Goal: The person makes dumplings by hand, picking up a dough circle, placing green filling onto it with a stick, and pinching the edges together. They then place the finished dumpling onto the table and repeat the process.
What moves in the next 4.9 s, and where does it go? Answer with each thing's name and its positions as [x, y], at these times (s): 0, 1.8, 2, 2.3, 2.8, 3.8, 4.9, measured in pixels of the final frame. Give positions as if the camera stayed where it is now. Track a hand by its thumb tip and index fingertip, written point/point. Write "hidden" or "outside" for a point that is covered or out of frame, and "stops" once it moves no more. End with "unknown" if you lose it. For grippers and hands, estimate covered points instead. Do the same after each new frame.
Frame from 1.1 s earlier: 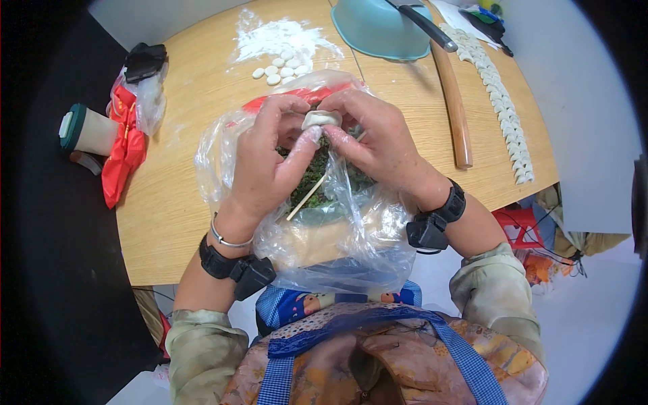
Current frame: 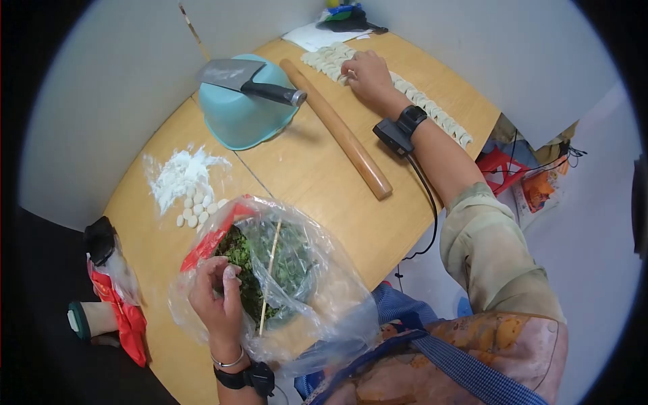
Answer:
bowl of green filling with stick in clear plastic bag: [271, 275] [271, 275] [271, 275] [271, 275] [271, 275] [253, 266] [159, 350]
left hand: [227, 269]/[224, 261] [229, 269]/[230, 263] [230, 269]/[230, 263] [231, 269]/[231, 263] [226, 270]/[229, 266] [316, 333]/[292, 304] [186, 404]/[169, 384]
right hand: [349, 75]/[344, 71] [349, 72]/[345, 69] [349, 71]/[345, 68] [349, 71]/[344, 68] [353, 77]/[349, 69] [308, 316]/[295, 291] [314, 306]/[309, 300]

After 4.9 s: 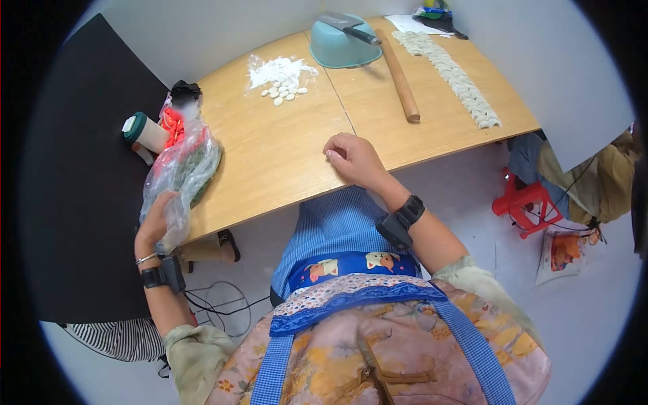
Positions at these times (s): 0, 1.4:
bowl of green filling with stick in clear plastic bag: [185, 174] [191, 161]
bunch of small round dough pieces: [283, 90] [295, 124]
left hand: [173, 219]/[175, 193] [275, 106]/[285, 102]
right hand: [330, 153]/[329, 152] [318, 103]/[305, 93]

